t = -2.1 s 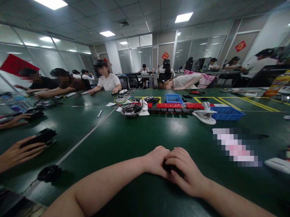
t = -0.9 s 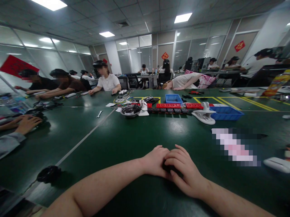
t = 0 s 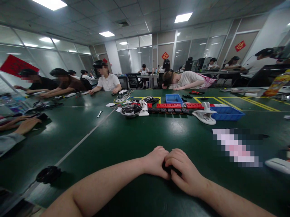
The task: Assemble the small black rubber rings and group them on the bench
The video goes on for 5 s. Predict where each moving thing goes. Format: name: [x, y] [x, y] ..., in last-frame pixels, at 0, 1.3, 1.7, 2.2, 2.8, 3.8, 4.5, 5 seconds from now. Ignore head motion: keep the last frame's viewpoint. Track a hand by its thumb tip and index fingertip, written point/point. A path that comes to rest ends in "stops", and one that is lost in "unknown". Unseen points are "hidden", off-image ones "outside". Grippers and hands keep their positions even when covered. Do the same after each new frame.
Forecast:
black round ring cap: [172, 169] [171, 169] [173, 168] [172, 161] [171, 168] [169, 167] [172, 164] [171, 169]
left hand: [171, 179]/[170, 166] [170, 178]/[171, 166] [173, 181]/[177, 158] [175, 174]/[171, 159] [172, 177]/[172, 162] [169, 177]/[168, 165] [174, 179]/[173, 162] [170, 179]/[168, 167]
right hand: [173, 170]/[167, 171] [174, 172]/[167, 174] [167, 176]/[164, 162] [168, 161]/[170, 159] [174, 175]/[167, 176] [172, 173]/[168, 178] [169, 165]/[168, 162] [175, 174]/[170, 177]

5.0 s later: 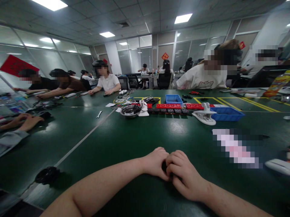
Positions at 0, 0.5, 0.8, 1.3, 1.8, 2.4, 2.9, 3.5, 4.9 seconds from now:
black round ring cap: [170, 170] [172, 173] [173, 163] [171, 167] [172, 169] [172, 163] [170, 168] [172, 163] [173, 164]
right hand: [174, 175]/[170, 178] [174, 177]/[166, 174] [168, 163]/[169, 158] [173, 169]/[166, 167] [170, 173]/[164, 165] [169, 164]/[168, 160] [175, 177]/[168, 181] [168, 163]/[170, 159] [167, 165]/[169, 159]

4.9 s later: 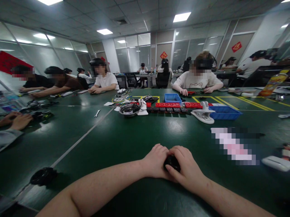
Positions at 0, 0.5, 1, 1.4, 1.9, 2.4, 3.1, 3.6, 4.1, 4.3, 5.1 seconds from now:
black round ring cap: [173, 163] [173, 165] [174, 173] [174, 161] [172, 165] [172, 164] [172, 164] [173, 168] [173, 160] stops
left hand: [175, 181]/[171, 159] [173, 178]/[171, 163] [173, 182]/[174, 165] [178, 179]/[175, 158] [170, 175]/[169, 164] [173, 180]/[173, 158] [170, 176]/[170, 163] [172, 182]/[175, 160] [175, 176]/[170, 159] [174, 176]/[169, 160] [177, 185]/[175, 155]
right hand: [167, 164]/[169, 158] [170, 166]/[169, 162] [174, 176]/[165, 172] [166, 160]/[169, 154] [173, 168]/[166, 163] [169, 167]/[167, 157] [171, 165]/[165, 160] [171, 172]/[165, 163] [167, 161]/[169, 157] [168, 162]/[168, 159] [167, 164]/[167, 157]

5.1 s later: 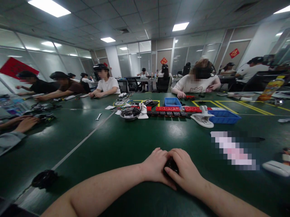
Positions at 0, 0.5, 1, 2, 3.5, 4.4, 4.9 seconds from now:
black round ring cap: [172, 165] [172, 167] [170, 172] [169, 172] [169, 173] [171, 168] [171, 174]
left hand: [176, 189]/[175, 158] [174, 180]/[170, 165] [172, 184]/[172, 167] [169, 182]/[167, 169] [169, 184]/[171, 170] [170, 180]/[169, 166] [169, 181]/[173, 163]
right hand: [166, 167]/[167, 159] [169, 166]/[167, 164] [174, 178]/[165, 177] [173, 175]/[167, 177] [174, 184]/[168, 190] [170, 169]/[165, 164] [172, 179]/[162, 170]

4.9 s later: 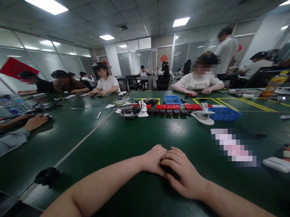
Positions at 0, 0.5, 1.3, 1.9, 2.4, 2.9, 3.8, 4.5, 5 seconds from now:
black ring with raised collar: [165, 167] [167, 163] [163, 164] [168, 165] [164, 165] [165, 166] [164, 165] [166, 161] [165, 157]
black round ring cap: [171, 171] [171, 161] [168, 167] [172, 163] [171, 168] [171, 169] [171, 169] [172, 161] [175, 153]
left hand: [169, 178]/[173, 160] [174, 176]/[170, 159] [168, 176]/[168, 167] [174, 178]/[171, 160] [170, 177]/[168, 165] unknown
right hand: [171, 175]/[161, 167] [167, 163]/[168, 158] [173, 176]/[168, 183] [166, 164]/[168, 161] [171, 171]/[166, 170] [171, 174]/[167, 170] [171, 171]/[164, 169] [166, 166]/[167, 155] [172, 156]/[170, 146]

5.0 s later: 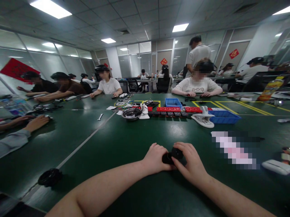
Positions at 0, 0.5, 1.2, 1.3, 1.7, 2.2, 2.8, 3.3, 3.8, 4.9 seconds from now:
black ring with raised collar: [167, 159] [162, 149] [163, 148] [162, 148] [162, 148] [164, 146] [133, 150] [81, 182] [71, 177] [76, 177]
black round ring cap: [177, 154] [179, 151] [180, 152] [179, 153] [179, 154] [180, 153] [180, 153] [179, 151] [179, 152] [152, 158]
left hand: [175, 170]/[167, 157] [169, 156]/[164, 142] [170, 154]/[165, 139] [169, 153]/[165, 138] [164, 143]/[164, 137] [168, 151]/[169, 144] [137, 154]/[138, 148] [86, 183]/[90, 175] [73, 177]/[80, 169] [156, 167]/[158, 157]
right hand: [175, 157]/[173, 147] [177, 151]/[180, 151] [177, 150]/[177, 141] [178, 147]/[178, 140] [181, 143]/[179, 140] [181, 143]/[180, 140] [180, 144]/[178, 141] [179, 144]/[177, 141] [179, 145]/[176, 144] [184, 143]/[179, 142]

